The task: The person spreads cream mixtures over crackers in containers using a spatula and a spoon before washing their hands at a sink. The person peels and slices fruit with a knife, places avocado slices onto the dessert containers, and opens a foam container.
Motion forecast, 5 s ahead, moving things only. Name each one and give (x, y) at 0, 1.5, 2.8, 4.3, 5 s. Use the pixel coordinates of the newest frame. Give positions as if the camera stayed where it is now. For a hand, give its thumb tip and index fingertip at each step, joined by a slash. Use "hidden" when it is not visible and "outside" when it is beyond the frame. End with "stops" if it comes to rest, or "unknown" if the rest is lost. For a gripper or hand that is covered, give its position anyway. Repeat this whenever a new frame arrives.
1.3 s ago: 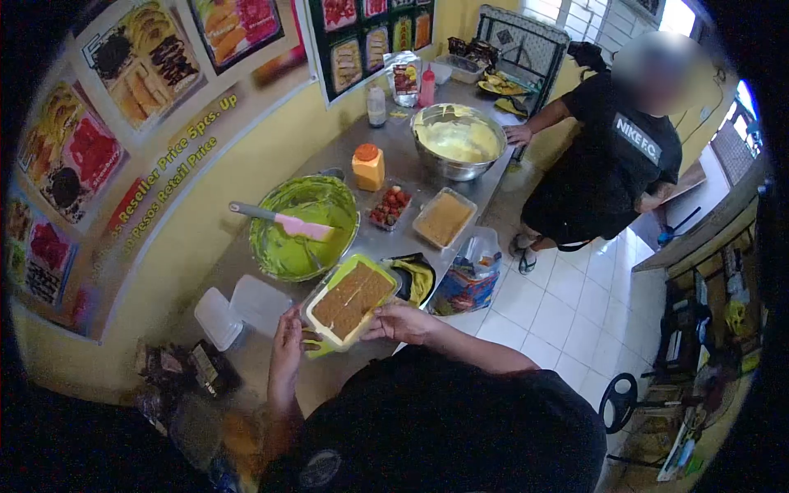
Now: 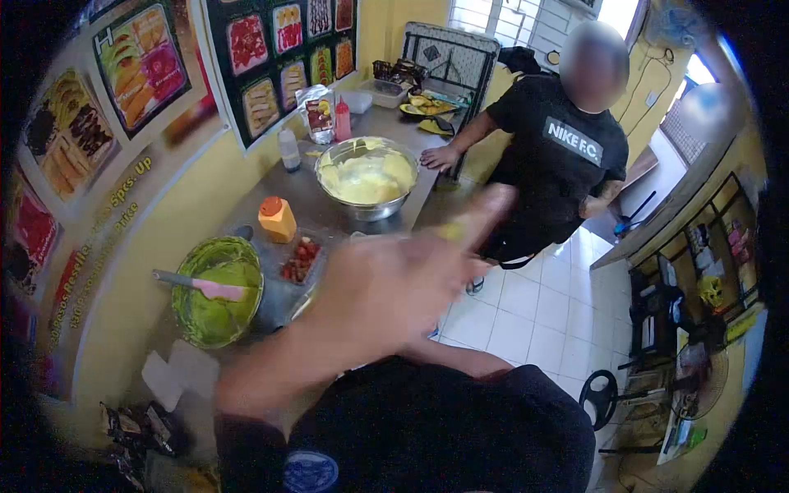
clear plastic container of crackers and cream: hidden hidden (284, 384) (298, 361) (293, 347)
left hand: (463, 282)/(480, 212) (362, 472)/(419, 480) (351, 451)/(383, 431) (217, 316)/(219, 307) (192, 293)/(192, 293)

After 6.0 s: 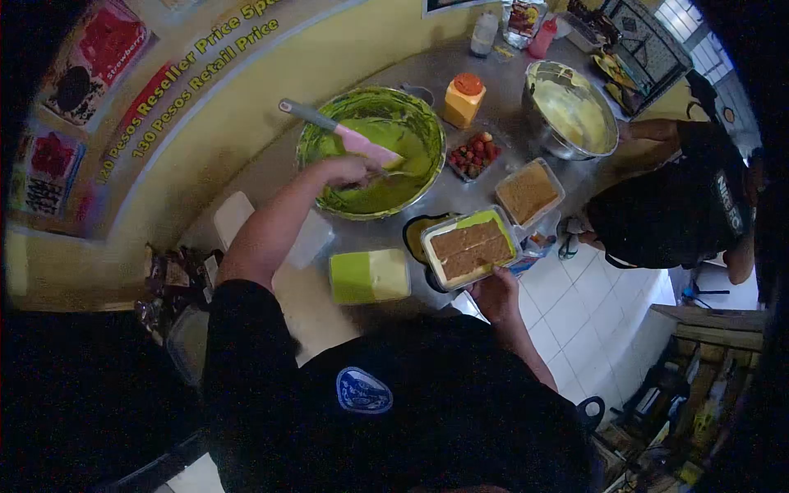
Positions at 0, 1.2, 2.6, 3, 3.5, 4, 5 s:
clear plastic container of crackers and cream: (470, 248) (455, 218) (453, 240) (453, 229) (450, 224) (445, 227) (462, 238)
metal spoon coated in green cream: (392, 175) (475, 264) (366, 183) (414, 159) (485, 248) (450, 208) (411, 168)
left hand: (362, 183)/(382, 179) (412, 225)/(425, 210) (338, 180)/(344, 179) (363, 181)/(378, 168) (388, 216)/(422, 203) (356, 144)/(356, 140) (362, 186)/(382, 172)
right hand: (498, 266)/(481, 253) (465, 247)/(449, 224) (474, 264)/(461, 245) (473, 260)/(461, 238) (470, 252)/(452, 223) (466, 251)/(453, 229) (487, 263)/(470, 240)

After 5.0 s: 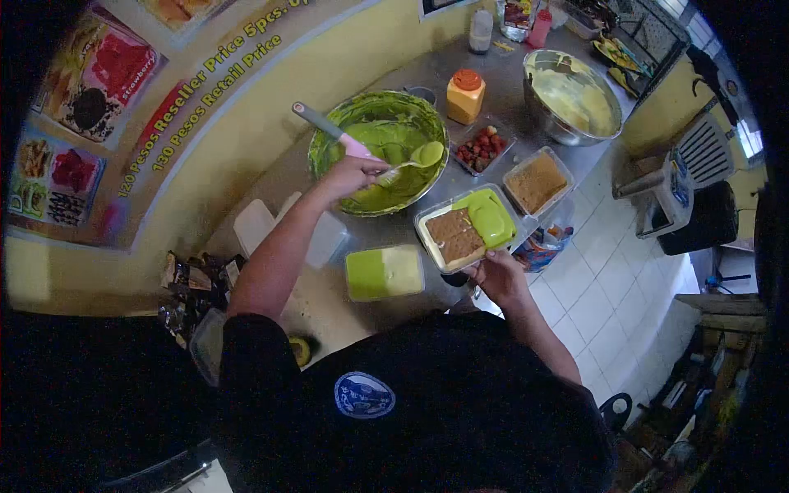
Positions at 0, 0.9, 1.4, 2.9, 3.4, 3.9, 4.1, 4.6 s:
clear plastic container of crackers and cream: (467, 228) (451, 213) (450, 217) (456, 217) (451, 222) (453, 221) (456, 223) (458, 226)
metal spoon coated in green cream: (409, 163) (396, 147) hidden (453, 181) (394, 168) (363, 162) (377, 195) (369, 198)
left hand: (370, 185)/(388, 171) (352, 166)/(366, 153) (347, 136)/(342, 134) (398, 192)/(423, 181) (331, 157)/(333, 157) (346, 163)/(360, 161) (352, 195)/(367, 189) (343, 198)/(358, 195)
right hand: (492, 251)/(476, 230) (475, 237)/(458, 216) (473, 239)/(460, 221) (480, 238)/(461, 214) (482, 238)/(459, 223) (482, 236)/(460, 225) (484, 237)/(463, 224) (486, 244)/(466, 230)

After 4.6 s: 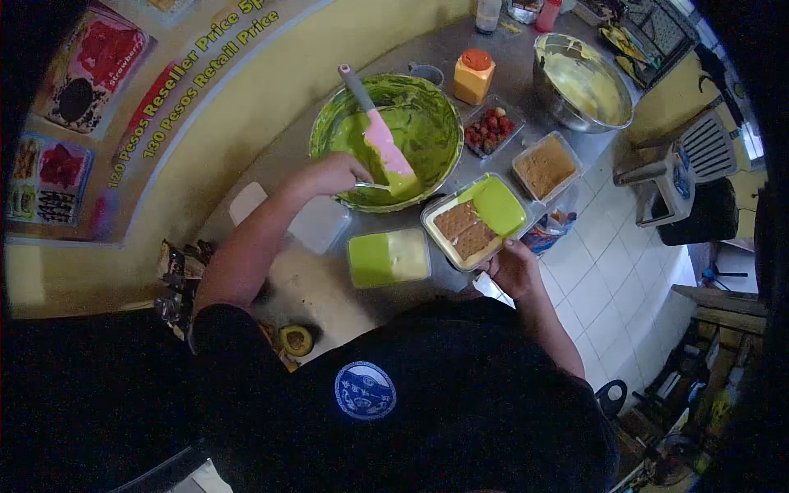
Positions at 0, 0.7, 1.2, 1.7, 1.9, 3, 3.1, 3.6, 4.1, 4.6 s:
metal spoon coated in green cream: (380, 186) (402, 183) (419, 181) (488, 195) (492, 192) (404, 173) (409, 180) (469, 151) (482, 191) (387, 161)
left hand: (352, 187)/(368, 183) (353, 133)/(360, 132) (381, 197)/(395, 185) (444, 203)/(468, 189) (439, 200)/(460, 187) (379, 186)/(379, 185) (393, 187)/(398, 184) (423, 181)/(438, 162) (418, 204)/(449, 190) (351, 172)/(361, 161)

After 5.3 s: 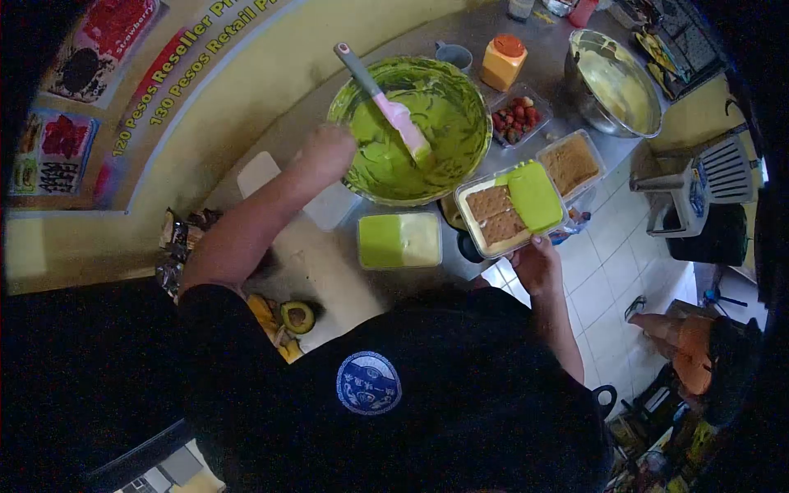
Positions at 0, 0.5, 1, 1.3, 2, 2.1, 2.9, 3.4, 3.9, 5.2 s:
clear plastic container of crackers and cream: (510, 208) (516, 212) (517, 213) (522, 216) (513, 212) (512, 209) (515, 213) (521, 216) (519, 217) (629, 165)
metal spoon coated in green cream: (434, 137) (447, 141) (528, 174) (537, 192) (372, 132) (377, 137) (410, 175) (503, 141) (531, 172) hidden
left hand: (343, 151)/(342, 151) (410, 163)/(423, 150) (469, 184)/(500, 173) (478, 192)/(509, 181) (344, 130)/(353, 123) (344, 126)/(347, 120) (393, 182)/(399, 177) (444, 168)/(466, 148) (456, 180)/(495, 171) (616, 118)/(611, 89)
right hand: (536, 235)/(518, 213) (541, 242)/(525, 214) (548, 245)/(523, 212) (550, 251)/(524, 212) (543, 244)/(517, 212) (542, 243)/(517, 213) (541, 244)/(523, 215) (547, 252)/(528, 216) (547, 253)/(526, 217) (668, 180)/(633, 156)

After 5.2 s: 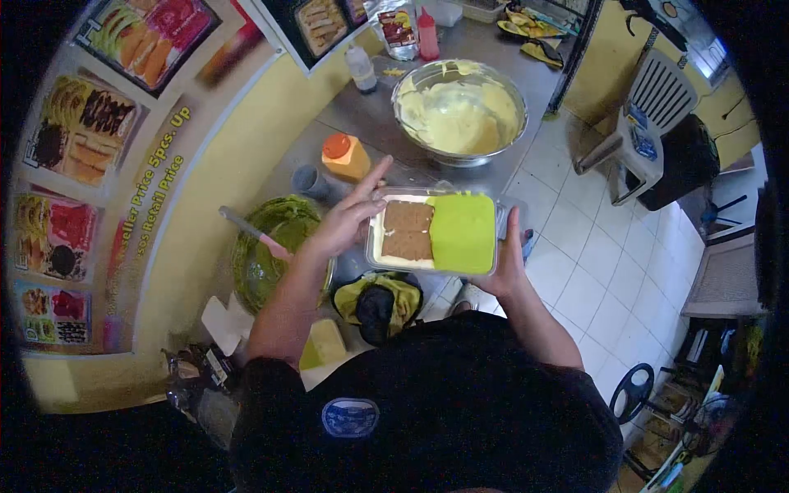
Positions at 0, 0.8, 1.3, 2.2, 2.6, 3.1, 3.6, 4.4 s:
clear plastic container of crackers and cream: (434, 233) (563, 195) (557, 185) (531, 147) (528, 140) (530, 147) (529, 145) (536, 171)
metal spoon coated in yellow cream: hidden (431, 131) (432, 134) (507, 81) (533, 109) (529, 130) (521, 133) (454, 110)
left hand: (385, 204)/(388, 163) (423, 118)/(419, 114) (420, 121)/(418, 117) (485, 94)/(484, 89) (507, 120)/(512, 114) (503, 132)/(508, 126) (495, 131)/(498, 126) (440, 112)/(443, 110)
right hand: (512, 209)/(451, 211) (594, 197)/(569, 191) (590, 190)/(563, 183) (551, 169)/(556, 150) (537, 160)/(550, 146) (536, 168)/(556, 152) (533, 168)/(555, 154) (552, 190)/(565, 178)

